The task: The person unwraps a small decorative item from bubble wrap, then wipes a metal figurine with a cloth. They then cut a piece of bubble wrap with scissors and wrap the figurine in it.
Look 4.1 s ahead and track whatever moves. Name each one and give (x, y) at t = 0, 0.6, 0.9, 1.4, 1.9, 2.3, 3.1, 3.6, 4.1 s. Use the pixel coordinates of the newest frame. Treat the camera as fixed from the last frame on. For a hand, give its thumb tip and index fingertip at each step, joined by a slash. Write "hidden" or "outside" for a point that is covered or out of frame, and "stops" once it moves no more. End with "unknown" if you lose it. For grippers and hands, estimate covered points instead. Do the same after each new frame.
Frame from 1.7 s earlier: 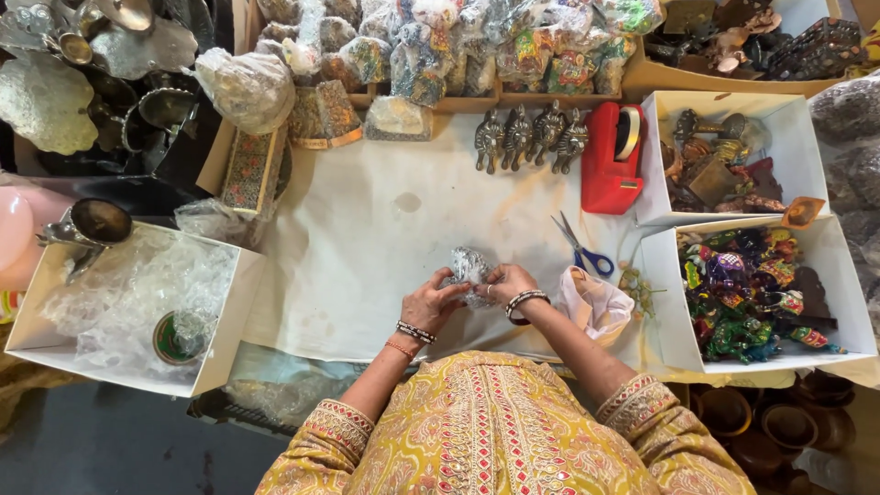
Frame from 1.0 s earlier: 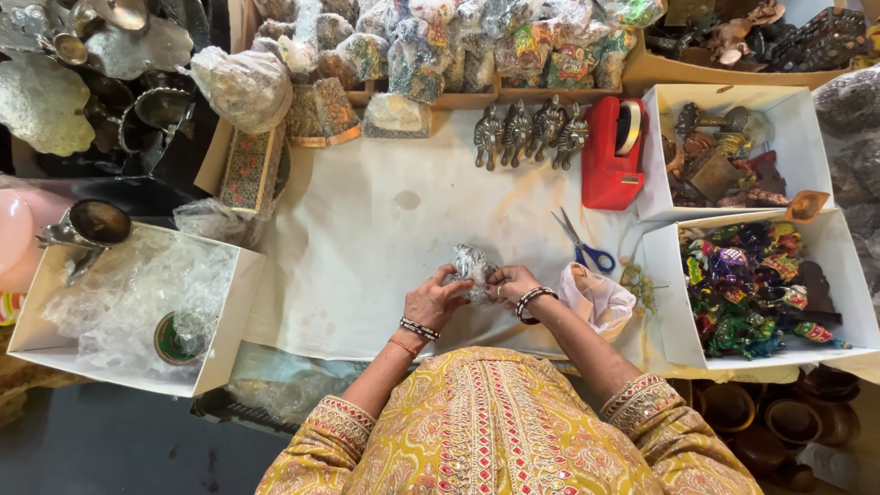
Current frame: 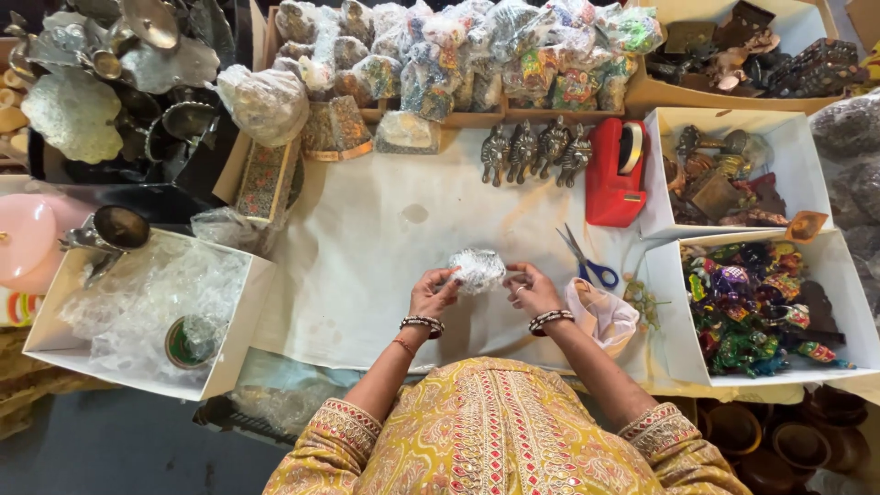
bubble-wrapped figurine: (477, 269) (414, 245) (415, 246) (414, 247) (419, 245) (413, 246) (450, 152) (451, 131) (450, 134)
left hand: (458, 280)/(458, 272) (400, 259)/(412, 261) (396, 273)/(405, 275) (396, 263)/(368, 242) (387, 269)/(372, 248) (384, 266)/(373, 247) stops
right hand: (511, 284)/(507, 268) (497, 292)/(497, 275) (510, 287)/(505, 282) (509, 289)/(504, 285) (443, 248)/(453, 230) (421, 252)/(438, 238) (447, 163)/(473, 144) (449, 139)/(471, 126) (439, 153)/(471, 130)

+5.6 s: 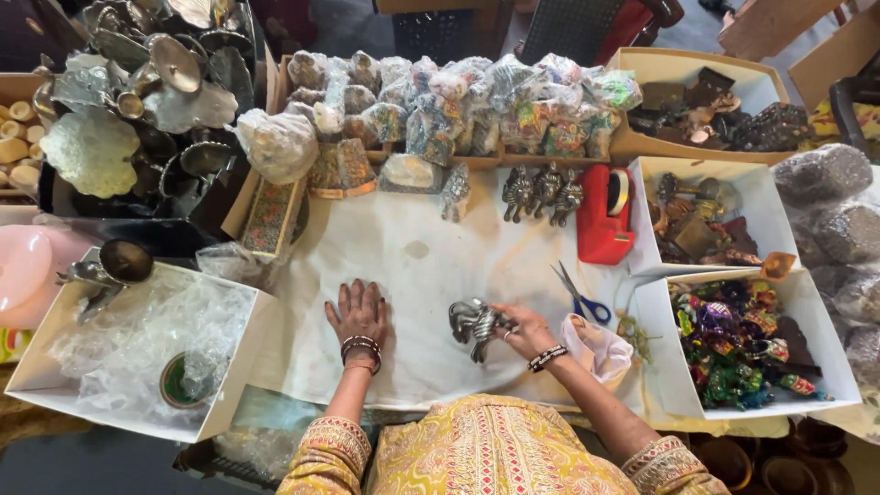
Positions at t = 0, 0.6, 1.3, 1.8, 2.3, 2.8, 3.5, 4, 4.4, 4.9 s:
metal elephant figurine: (474, 326) (485, 332) (485, 332) (485, 332) (485, 332) (476, 346) (467, 312) (461, 316) (470, 305) (467, 309)
pale pink cloth: (598, 349) (598, 349) (509, 325) (522, 332) (482, 324) (480, 321) (483, 272) (465, 293) (493, 322) (457, 276)
left hand: (381, 304)/(371, 285) (381, 309)/(370, 287) (402, 336)/(386, 312) (404, 340)/(387, 315) (405, 344)/(389, 320) (483, 371)/(466, 314) (478, 350)/(449, 281) (472, 346)/(454, 286) stops
right hand: (492, 335)/(486, 311) (536, 330)/(540, 311) (502, 300)/(500, 287) (522, 334)/(519, 321) (478, 348)/(469, 323) (486, 344)/(477, 322) (483, 295)/(481, 268) (470, 318)/(466, 290) (504, 341)/(492, 326) (465, 289)/(464, 278)

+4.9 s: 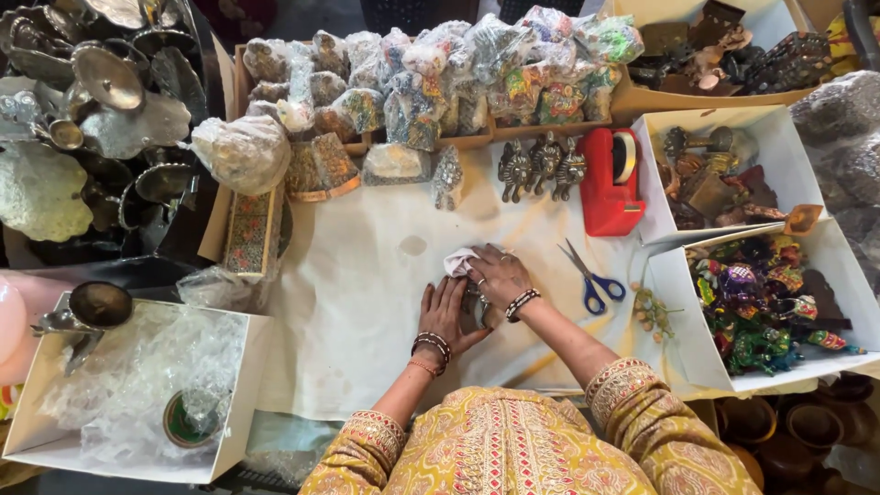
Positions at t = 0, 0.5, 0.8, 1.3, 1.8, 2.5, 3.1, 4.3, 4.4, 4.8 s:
pale pink cloth: (461, 263) (494, 290) (520, 267) (540, 300) (534, 286) (470, 279) (485, 313) (479, 278) (477, 277) (480, 270)
right hand: (471, 273)/(468, 261) (518, 322)/(500, 313) (544, 290)/(541, 275) (527, 274)/(532, 272) (519, 306)/(525, 273) (467, 293)/(462, 273) (488, 336)/(467, 322) (469, 307)/(463, 285) (468, 302)/(460, 280) (469, 285)/(466, 270)

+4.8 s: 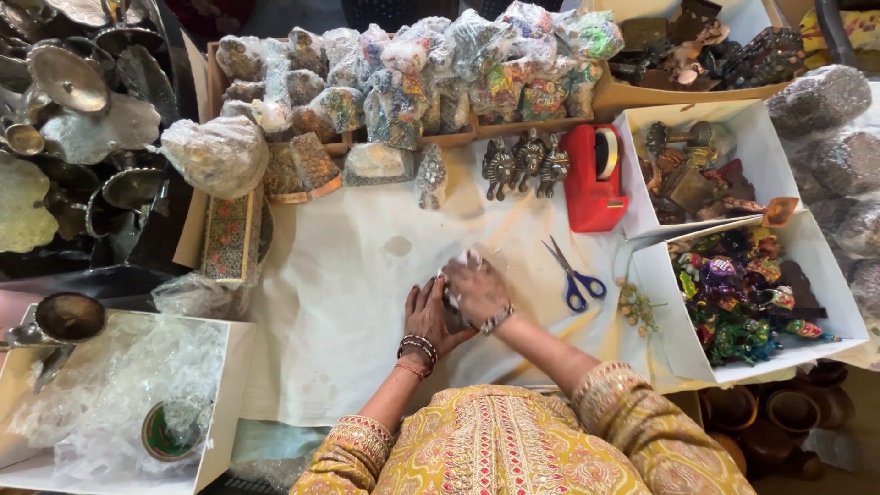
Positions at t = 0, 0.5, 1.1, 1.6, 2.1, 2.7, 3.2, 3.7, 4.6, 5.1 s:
metal elephant figurine: (457, 301) (470, 294) (456, 303) (467, 291) (460, 297) (482, 290) (491, 293) (467, 287) (451, 296) (454, 289)
pale pink cloth: (466, 268) (497, 312) (449, 270) (465, 298) (467, 285) (512, 309) (518, 308) (515, 307) (449, 245) (463, 290)
left hand: (476, 333)/(440, 276) (475, 333)/(444, 275) (478, 333)/(440, 276) (473, 332)/(440, 276) (478, 332)/(441, 274) (484, 328)/(467, 278) (495, 296)/(488, 272) (459, 302)/(449, 275) (458, 315)/(436, 283) (456, 316)/(437, 280)
right hand: (455, 284)/(452, 269) (500, 333)/(488, 318) (449, 280)/(447, 263) (458, 325)/(449, 300) (457, 302)/(449, 284) (524, 337)/(508, 314) (513, 339)/(511, 313) (521, 329)/(514, 310) (450, 263)/(443, 237) (490, 329)/(470, 304)

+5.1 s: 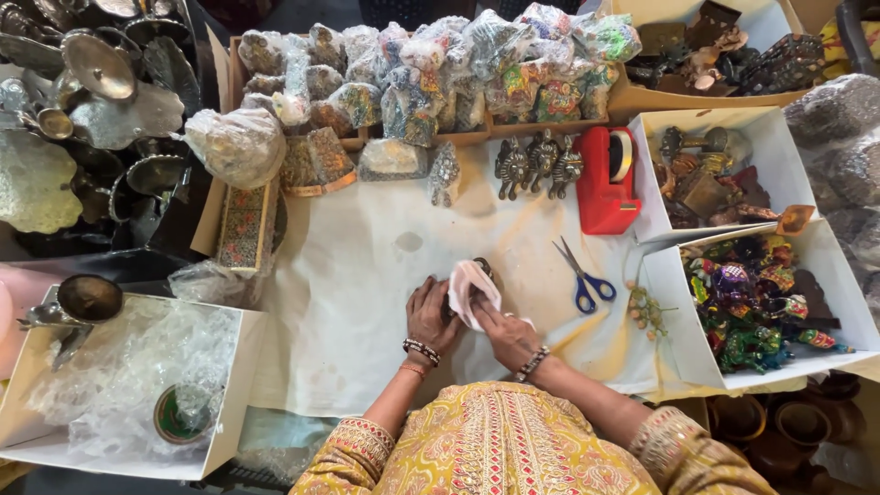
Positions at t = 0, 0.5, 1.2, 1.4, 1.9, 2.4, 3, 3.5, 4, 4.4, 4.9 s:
pale pink cloth: (470, 290) (544, 290) (531, 262) (461, 286) (458, 271) (471, 291) (467, 295) (512, 329) (459, 281) (461, 267) (486, 271)
right hand: (497, 330)/(477, 304) (527, 293)/(542, 278) (529, 267)/(526, 247) (455, 302)/(448, 273) (457, 275)/(458, 254) (484, 302)/(458, 289) (476, 317)/(466, 284) (528, 331)/(500, 318) (459, 289)/(454, 262) (467, 279)/(465, 255) (488, 287)/(473, 273)

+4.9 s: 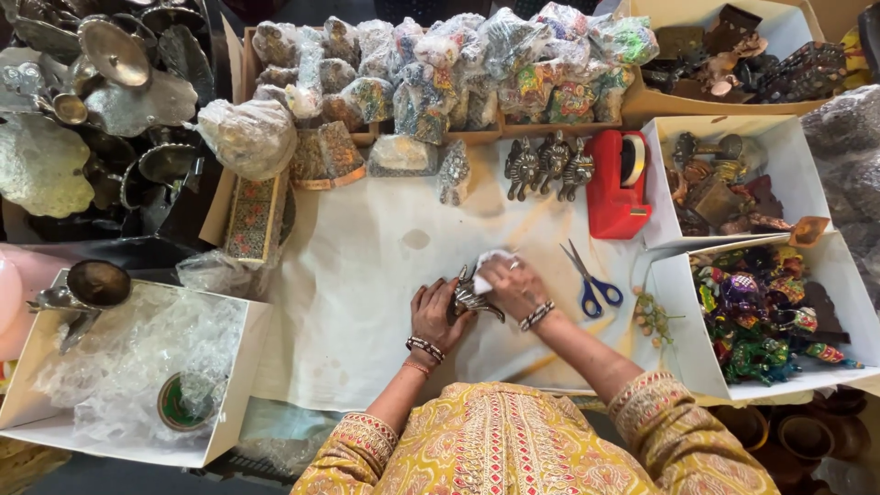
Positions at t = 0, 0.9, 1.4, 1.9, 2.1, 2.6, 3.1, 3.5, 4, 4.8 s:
pale pink cloth: (491, 269) (491, 314) (492, 274) (477, 262) (480, 279) (474, 280) (498, 321) (513, 281) (479, 260) (528, 301)
right hand: (493, 285)/(478, 271) (506, 319)/(487, 309) (493, 292)/(486, 267) (476, 273)/(479, 247) (478, 307)/(467, 276) (482, 280)/(473, 270) (516, 327)/(494, 316) (521, 295)/(510, 273) (483, 275)/(484, 246) (541, 325)/(530, 299)

